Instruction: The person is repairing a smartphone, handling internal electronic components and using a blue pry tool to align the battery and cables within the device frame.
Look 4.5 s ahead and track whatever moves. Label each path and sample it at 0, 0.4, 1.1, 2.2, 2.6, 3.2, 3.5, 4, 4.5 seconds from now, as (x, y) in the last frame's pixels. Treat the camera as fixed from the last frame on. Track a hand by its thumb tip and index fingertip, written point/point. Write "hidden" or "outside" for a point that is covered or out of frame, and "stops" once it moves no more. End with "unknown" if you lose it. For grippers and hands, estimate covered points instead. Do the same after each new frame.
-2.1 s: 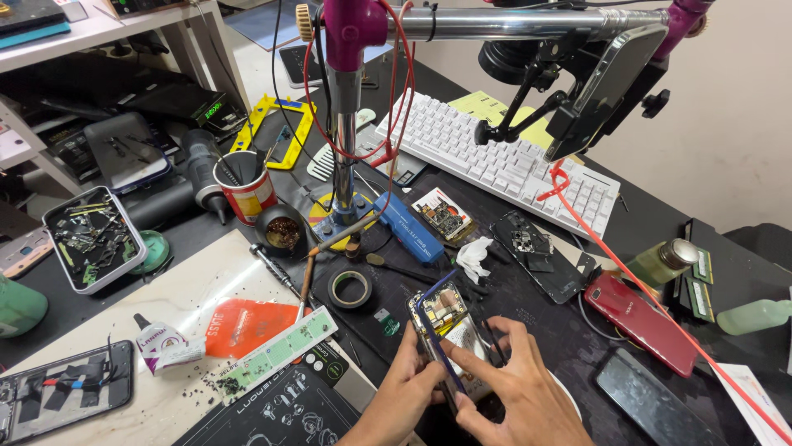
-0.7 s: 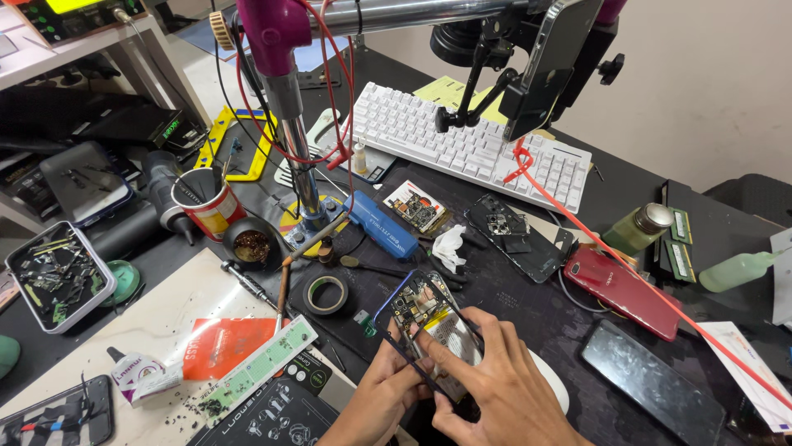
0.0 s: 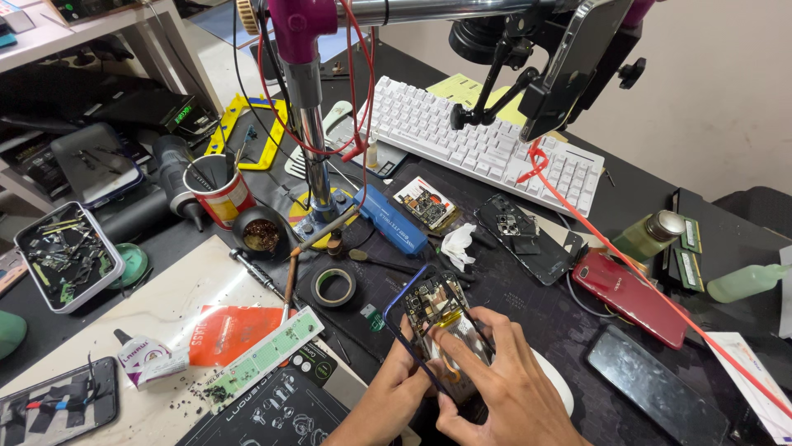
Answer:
left hand: (438, 360)/(433, 307) (438, 359)/(430, 306) (434, 360)/(411, 309) (437, 362)/(422, 305) (436, 362)/(418, 305) (439, 361)/(424, 304) (437, 362)/(415, 303) (436, 362)/(420, 305) (436, 362)/(425, 306)

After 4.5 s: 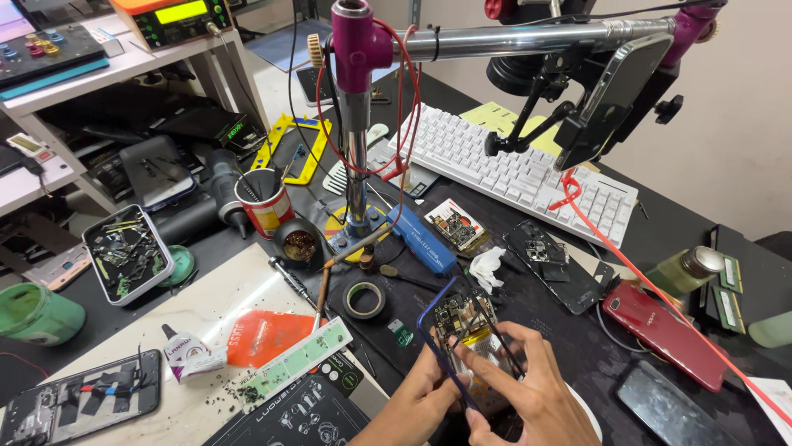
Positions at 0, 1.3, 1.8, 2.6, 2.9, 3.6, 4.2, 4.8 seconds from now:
blue phone frame: (469, 347) (465, 352) (465, 347) (466, 346) (466, 346) (467, 346) (470, 345) (450, 364)
left hand: (464, 378)/(455, 321) (463, 371)/(444, 316) (462, 371)/(436, 322) (464, 375)/(454, 319) (469, 375)/(465, 321) (465, 376)/(468, 323) (441, 366)/(448, 315) (445, 351)/(467, 331)
right hand: (473, 416)/(459, 346) (475, 415)/(463, 349) (474, 418)/(465, 347) (476, 419)/(465, 344) (475, 416)/(465, 348) (474, 415)/(463, 343) (471, 407)/(502, 309) (466, 434)/(463, 355)

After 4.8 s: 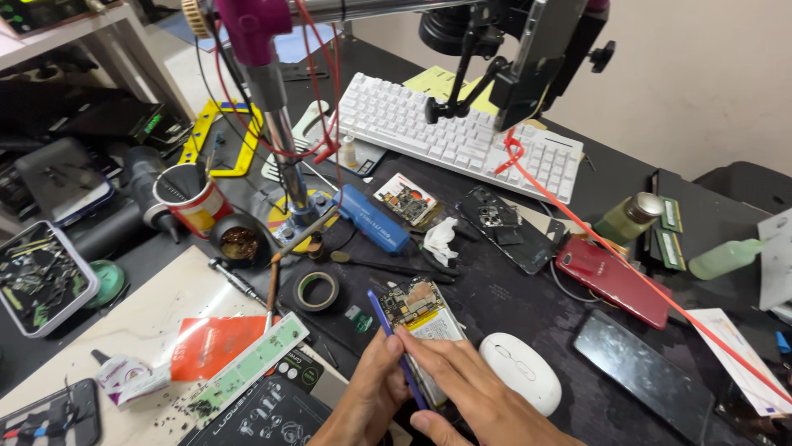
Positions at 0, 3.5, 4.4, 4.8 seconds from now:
opened smartphone with exposed battery: (429, 334) (414, 334) (405, 326) (395, 329)
blue phone frame: (398, 349) (380, 345) (386, 338) (367, 341)
left hand: (392, 336)/(417, 311) (366, 311)/(414, 307) (370, 316)/(383, 301) (356, 311)/(384, 302)
right hand: (419, 418)/(409, 339) (512, 392)/(441, 373) (418, 395)/(412, 352) (456, 373)/(452, 317)

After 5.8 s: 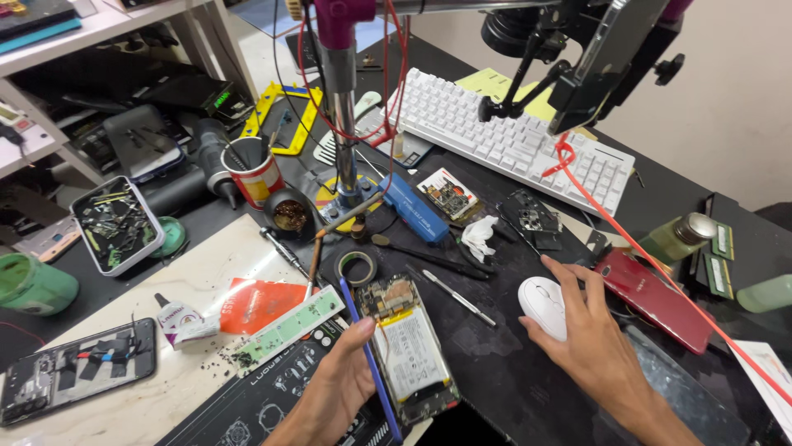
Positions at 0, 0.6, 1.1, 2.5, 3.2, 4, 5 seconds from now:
opened smartphone with exposed battery: (407, 351) (366, 389) (347, 374) (320, 360) (307, 363) (315, 370) (319, 376)
blue phone frame: (371, 358) (310, 396) (290, 386) (259, 382) (247, 385) (255, 390) (256, 392)
white computer mouse: (547, 308) (527, 317) stops
left hand: (366, 321)/(408, 324) (307, 386)/(351, 352) (282, 389)/(330, 336) (244, 378)/(304, 333) (229, 371)/(293, 333) (233, 379)/(298, 346) (234, 389)/(301, 354)
right hand: (522, 322)/(547, 256) (471, 314)/(484, 258) (398, 329)/(388, 305) (380, 308)/(376, 295) (374, 332)/(367, 313) (373, 331)/(367, 314) (384, 317)/(384, 307)

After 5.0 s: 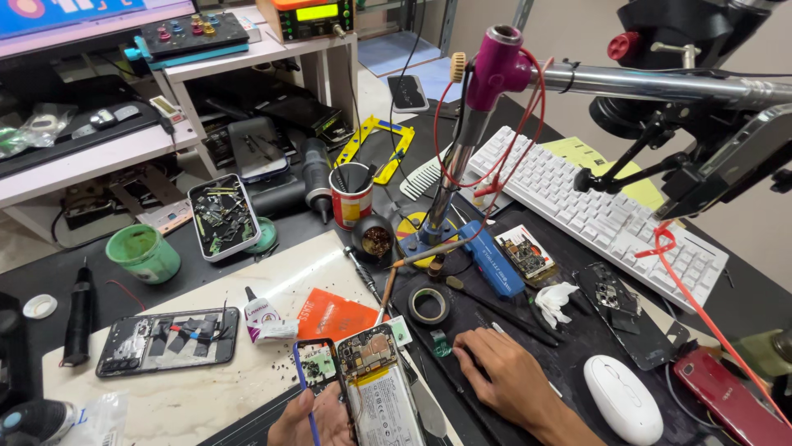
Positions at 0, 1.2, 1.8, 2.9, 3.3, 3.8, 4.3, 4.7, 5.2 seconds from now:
opened smartphone with exposed battery: (381, 399) (393, 397) (426, 401) (435, 404) (432, 399) (435, 410) (416, 383) (412, 376) (418, 387)
blue phone frame: (322, 399) (333, 389) (370, 394) (384, 398) (382, 396) (387, 406) (379, 392) (416, 373) (418, 387)
left hand: (307, 391)/(364, 372) (327, 389)/(383, 375) (373, 367)/(418, 364) (383, 383)/(422, 380) (380, 376)/(396, 393) (390, 385)/(430, 377) (374, 372)/(404, 342) (374, 353)/(397, 340) (382, 350)/(407, 338)
right hand: (460, 357)/(461, 347) (476, 363)/(476, 351) (537, 346)/(541, 339) (489, 332)/(489, 321) (489, 327)/(494, 318) (462, 316)/(474, 312) (448, 425)/(444, 389) (452, 419)/(454, 380) outside/(461, 405)

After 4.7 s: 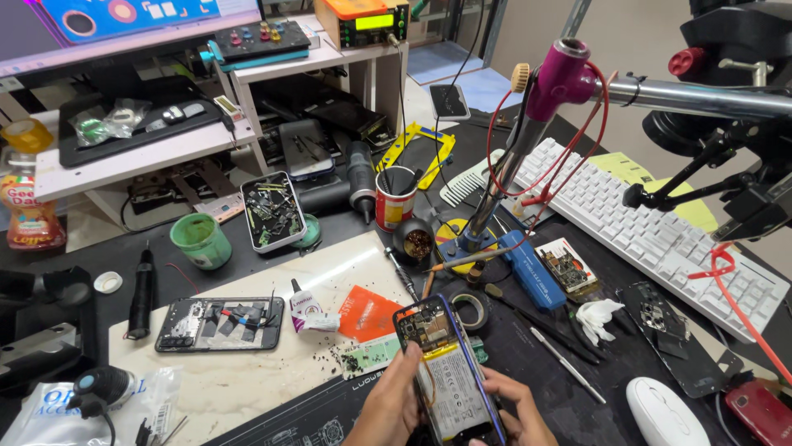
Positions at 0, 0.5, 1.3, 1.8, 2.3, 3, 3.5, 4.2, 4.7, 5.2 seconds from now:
opened smartphone with exposed battery: (445, 377) (456, 387) (590, 409) (614, 398) (603, 402) (587, 394) (567, 412) (599, 431) (601, 437) (631, 430)
blue phone frame: (450, 374) (456, 387) (597, 422) (614, 395) (604, 399) (596, 373) (572, 396) (607, 416) (605, 421) (640, 429)
left hand: (412, 349)/(434, 339) (422, 347)/(446, 337) (520, 341)/(520, 392) (588, 403)/(610, 374) (575, 401)/(603, 383) (551, 362)/(559, 336) (564, 397)/(570, 385) (561, 393)/(572, 383) (573, 418)/(586, 394) (626, 436)/(646, 425)
right hand: (483, 424)/(487, 385) outside/(498, 409) (641, 441)/(643, 420) (636, 414)/(639, 389) (630, 414)/(642, 400) (602, 411)/(610, 385) (583, 421)/(593, 407) outside/(645, 423) outside/(644, 439) outside/(705, 424)

